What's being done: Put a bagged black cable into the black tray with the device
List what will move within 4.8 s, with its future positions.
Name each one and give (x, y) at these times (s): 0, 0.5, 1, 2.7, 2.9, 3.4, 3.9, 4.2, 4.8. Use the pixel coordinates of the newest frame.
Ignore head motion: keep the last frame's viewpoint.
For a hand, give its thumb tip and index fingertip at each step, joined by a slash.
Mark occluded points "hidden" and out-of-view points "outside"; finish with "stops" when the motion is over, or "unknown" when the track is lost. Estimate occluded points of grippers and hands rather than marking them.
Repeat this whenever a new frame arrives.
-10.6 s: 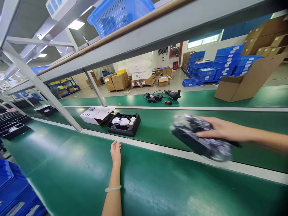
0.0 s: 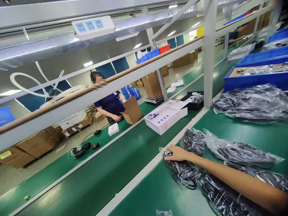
black cable in clear plastic bag: (180, 168) (179, 173) (174, 175) (165, 196) (165, 188) (173, 186) (169, 211) (158, 190) (150, 160)
right hand: (165, 158)/(166, 149) (166, 175)/(158, 155) (168, 179)/(151, 157) (172, 194)/(177, 200) (167, 181)/(175, 187) (168, 169)/(177, 178) (164, 189)/(173, 201) (161, 182)/(154, 181) (147, 176)/(142, 165)

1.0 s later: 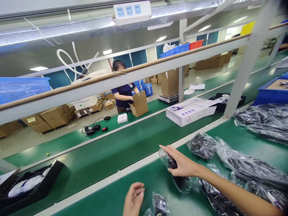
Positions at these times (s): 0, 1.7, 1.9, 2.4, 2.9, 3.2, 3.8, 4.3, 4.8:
black cable in clear plastic bag: (176, 169) (163, 183) (164, 177) (173, 177) (166, 194) (158, 177) (155, 151) (124, 147) (120, 151)
small clear bag of accessories: hidden hidden hidden outside outside outside outside (101, 157) hidden
right hand: (171, 169)/(159, 147) (174, 180)/(178, 186) (173, 168)/(179, 175) (177, 157)/(185, 166) (176, 167)/(182, 178) (168, 166)/(160, 166) (153, 160)/(149, 151) (126, 149)/(123, 143) (124, 151)/(120, 144)

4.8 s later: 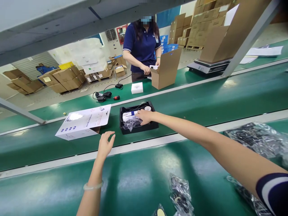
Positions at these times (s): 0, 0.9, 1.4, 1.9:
black cable in clear plastic bag: (132, 123) (154, 116) stops
left hand: (114, 135)/(115, 133) outside/(173, 197) (175, 205)/(172, 184) outside/(182, 197)
right hand: (140, 125)/(135, 117) outside/(173, 182) outside outside/(283, 194)

